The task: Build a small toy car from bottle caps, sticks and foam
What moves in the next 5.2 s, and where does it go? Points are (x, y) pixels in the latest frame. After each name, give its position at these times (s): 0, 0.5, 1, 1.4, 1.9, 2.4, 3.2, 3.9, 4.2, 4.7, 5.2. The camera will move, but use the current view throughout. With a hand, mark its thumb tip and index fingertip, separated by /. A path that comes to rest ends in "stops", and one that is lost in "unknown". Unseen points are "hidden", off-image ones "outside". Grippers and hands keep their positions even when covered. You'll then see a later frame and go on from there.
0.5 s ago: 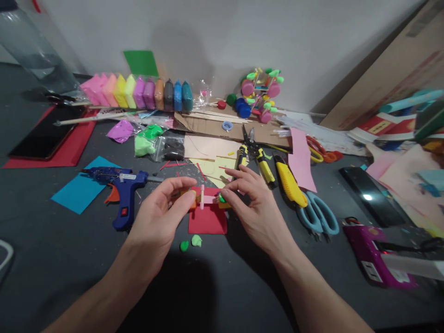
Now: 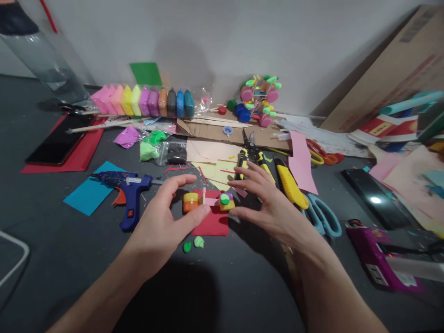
toy car with colorful bottle-cap wheels: (211, 201) (213, 191) (218, 203) (217, 204) (217, 206) (217, 206) (214, 205) (215, 204) (215, 204) (213, 204) (220, 205)
left hand: (204, 203)/(195, 180) (197, 200)/(191, 169) (205, 213)/(215, 205) (198, 213)/(211, 208) (198, 214)/(217, 204) (201, 214)/(214, 202) (202, 211)/(210, 207) (201, 216)/(213, 213) (200, 215)/(202, 210) (201, 214)/(206, 213) (185, 197)/(172, 160)
right hand: (226, 207)/(226, 187) (229, 204)/(230, 191) (233, 221)/(237, 209) (229, 226)/(235, 212) (230, 228)/(233, 215) (229, 227)/(233, 217) (227, 226)/(230, 214) (228, 229)/(231, 213) (229, 229)/(232, 216) (227, 226)/(229, 213) (241, 221)/(246, 196)

